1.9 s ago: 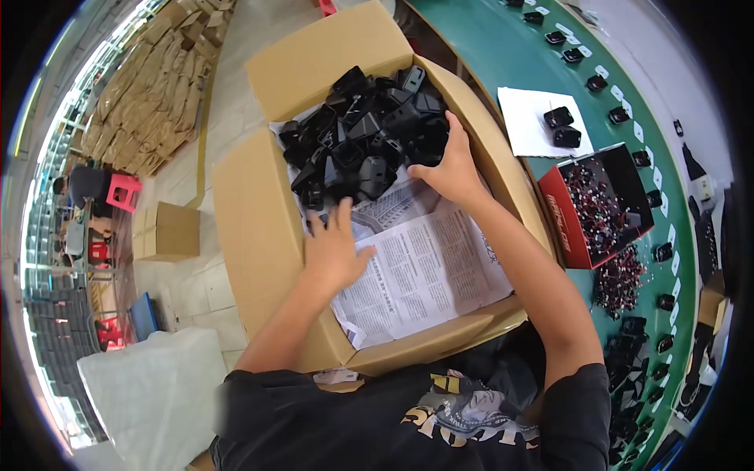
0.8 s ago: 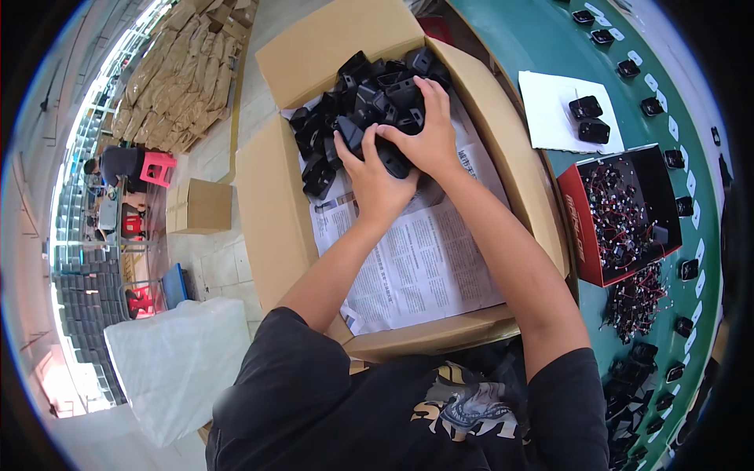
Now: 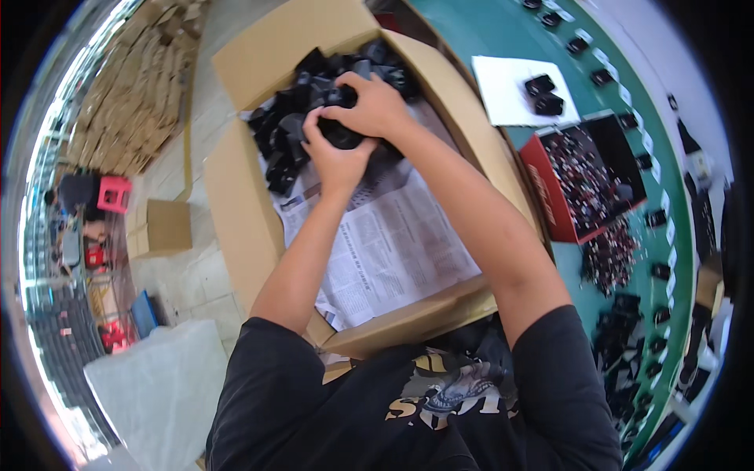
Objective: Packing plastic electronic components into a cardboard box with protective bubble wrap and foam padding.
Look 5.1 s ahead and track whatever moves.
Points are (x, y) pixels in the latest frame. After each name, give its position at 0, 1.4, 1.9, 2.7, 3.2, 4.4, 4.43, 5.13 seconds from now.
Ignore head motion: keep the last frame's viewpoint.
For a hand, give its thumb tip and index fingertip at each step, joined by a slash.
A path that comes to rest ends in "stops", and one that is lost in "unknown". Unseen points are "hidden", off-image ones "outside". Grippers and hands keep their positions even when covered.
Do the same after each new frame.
bunch of black plastic shells: (342, 118) (625, 379) (627, 374) (621, 373) hidden hidden hidden hidden
bunch of black plastic shells: hidden hidden hidden hidden (436, 179) (315, 110) stops
left hand: (368, 140)/(321, 111) (596, 379)/(623, 380) (587, 376)/(619, 380) (559, 380)/(592, 378) (528, 262)/(552, 243) (336, 158)/(314, 106) (336, 157)/(313, 105) (330, 155)/(311, 111)
right hand: (327, 112)/(341, 85) (613, 376)/(630, 377) (606, 369)/(628, 376) (600, 397)/(613, 408) (565, 382)/(581, 401) (353, 124)/(328, 82) (352, 124)/(329, 82) (348, 129)/(333, 100)

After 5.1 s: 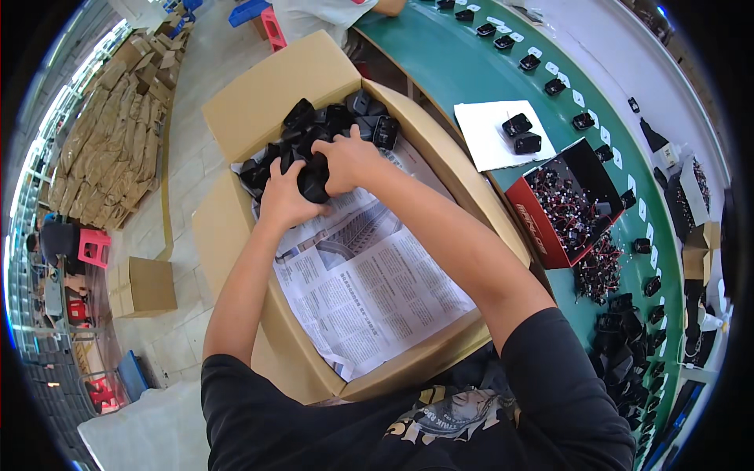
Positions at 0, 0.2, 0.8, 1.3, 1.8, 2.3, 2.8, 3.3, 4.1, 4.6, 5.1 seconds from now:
bunch of black plastic shells: (309, 167) (308, 176) (371, 214) (617, 369) (627, 447) (622, 437) (619, 434) (619, 434) (619, 434) hidden hidden
left hand: (319, 212)/(297, 168) (318, 213)/(304, 174) (345, 249)/(343, 215) (567, 358)/(609, 354) (617, 433)/(631, 437) (614, 429)/(636, 428) (557, 449)/(572, 455) (548, 422)/(570, 428) (547, 410)/(573, 414) (547, 410)/(564, 412) (293, 207)/(272, 166)
right hand: (336, 185)/(318, 155) (337, 190)/(321, 160) (372, 241)/(367, 211) (581, 379)/(617, 371) (609, 448)/(628, 446) (611, 436)/(626, 438) (612, 447)/(614, 461) (597, 470)/(597, 469) (599, 453)/(598, 464) (594, 421)/(603, 440) (418, 288)/(411, 242)

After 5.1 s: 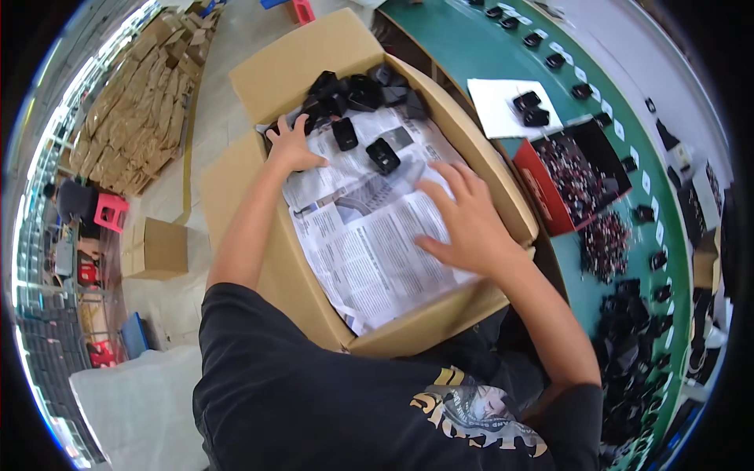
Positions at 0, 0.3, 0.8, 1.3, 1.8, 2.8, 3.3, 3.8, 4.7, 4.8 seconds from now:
handful of black plastic shells: (395, 94) (395, 94) (360, 95) (356, 100) (362, 114) (372, 118) (394, 149) (398, 182) (598, 379) (610, 414)
handful of black plastic shells: (309, 112) (304, 117) (321, 101) (330, 111) (342, 123) (347, 140) (351, 146) (316, 182) (291, 154) (289, 152)
left hand: (312, 164)/(295, 125) (300, 154)/(298, 120) (329, 121)/(300, 89) (346, 128)/(317, 97) (359, 141)/(341, 94) (352, 167)/(344, 130) (353, 168)/(358, 122) (312, 204)/(329, 159) (308, 166)/(320, 126) (310, 169)/(318, 132)
right hand: (424, 237)/(419, 188) (370, 145)/(363, 103) (370, 116)/(370, 71) (367, 121)/(363, 78) (368, 139)/(357, 96) (384, 141)/(376, 124) (393, 185)/(395, 154) (410, 228)/(390, 189) (560, 378)/(599, 352) (582, 407)/(617, 395)

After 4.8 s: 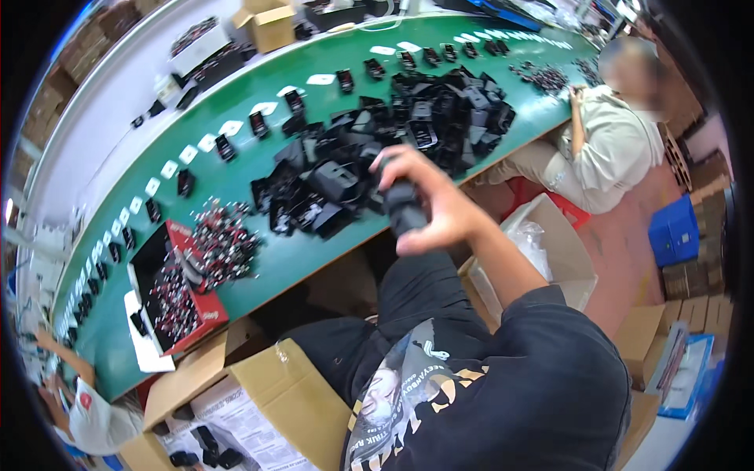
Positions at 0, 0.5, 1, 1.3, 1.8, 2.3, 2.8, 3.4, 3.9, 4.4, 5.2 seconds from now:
handful of black plastic shells: (403, 203) (405, 108) (410, 103) hidden hidden hidden hidden hidden hidden hidden hidden
handful of black plastic shells: outside outside (242, 287) (383, 112) (385, 116) (385, 120) hidden hidden hidden hidden hidden
black plastic shell: (293, 125) (293, 125) (293, 125) (293, 125) (293, 125) (277, 136) (254, 170) (287, 246) (289, 249) hidden hidden
left hand: outside outside (273, 300)/(217, 243) (378, 137)/(371, 92) (385, 141)/(374, 102) (279, 141)/(271, 141) (248, 178)/(245, 176) (300, 262)/(293, 256) (320, 261)/(302, 258) (350, 224)/(305, 208) (218, 426)/(197, 433)
right hand: (397, 247)/(380, 190) (401, 133)/(388, 102) (397, 177)/(401, 127) (383, 182)/(406, 130) (384, 174)/(397, 130) (402, 176)/(423, 149) (401, 182)/(417, 162) (403, 185)/(419, 167) (422, 199)/(455, 168) (389, 201)/(418, 148) (316, 327)/(302, 314)

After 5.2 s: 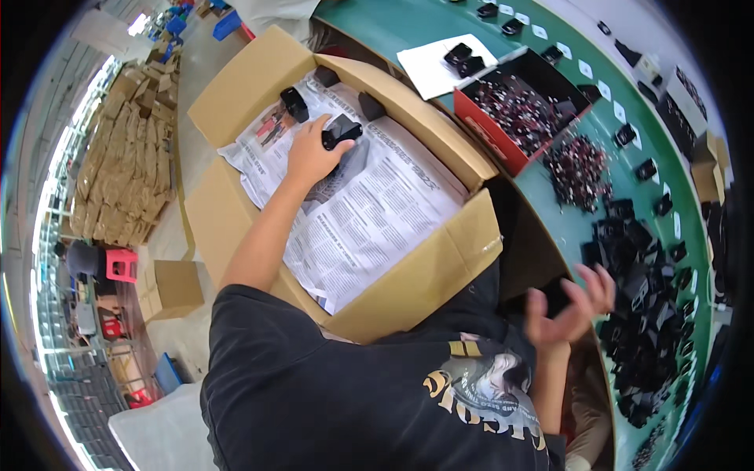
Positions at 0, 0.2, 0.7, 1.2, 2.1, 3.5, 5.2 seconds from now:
small bunch of black plastic shells: (339, 133) (351, 140) (297, 122) (313, 137) (298, 118) (680, 332) hidden
few black plastic shells: (371, 106) (371, 106) (335, 89) (321, 95) (321, 97) (655, 392) hidden
left hand: (353, 148)/(333, 122) (364, 149)/(348, 130) (297, 137)/(298, 127) (311, 146)/(317, 128) (306, 116)/(301, 98) (661, 335)/(689, 326) (579, 373)/(587, 378)
right hand: (538, 288)/(564, 282) (413, 172)/(404, 158) (351, 112)/(344, 106) (329, 93)/(329, 82) (332, 99)/(333, 92) (651, 385)/(659, 388) (615, 414)/(623, 427)

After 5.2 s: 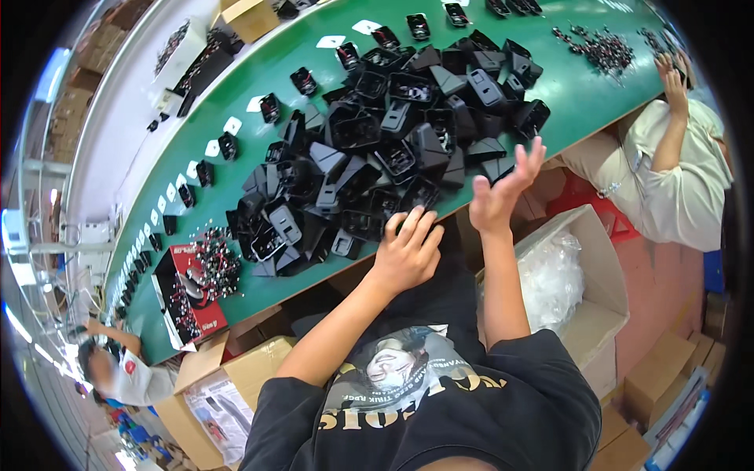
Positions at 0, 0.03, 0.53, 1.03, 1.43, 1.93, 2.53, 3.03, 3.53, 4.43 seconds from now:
black plastic shell: hidden hidden hidden (370, 65) (370, 43) (453, 71) hidden hidden hidden hidden
black plastic shell: hidden hidden hidden hidden hidden (378, 62) (375, 71) (364, 72) (378, 92) (384, 90)
left hand: (431, 241)/(438, 230) (432, 241)/(439, 229) (426, 260)/(431, 247) (431, 257)/(435, 247) (435, 259)/(436, 249) (428, 259)/(429, 254) stops
right hand: (494, 190)/(530, 156) (477, 181)/(515, 151) (449, 170)/(477, 135) (376, 68)/(374, 59) (386, 38)/(379, 36) (480, 75)/(468, 68) (387, 75)/(386, 63) (377, 73)/(377, 66) (386, 73)/(382, 78) (407, 50)/(398, 41)

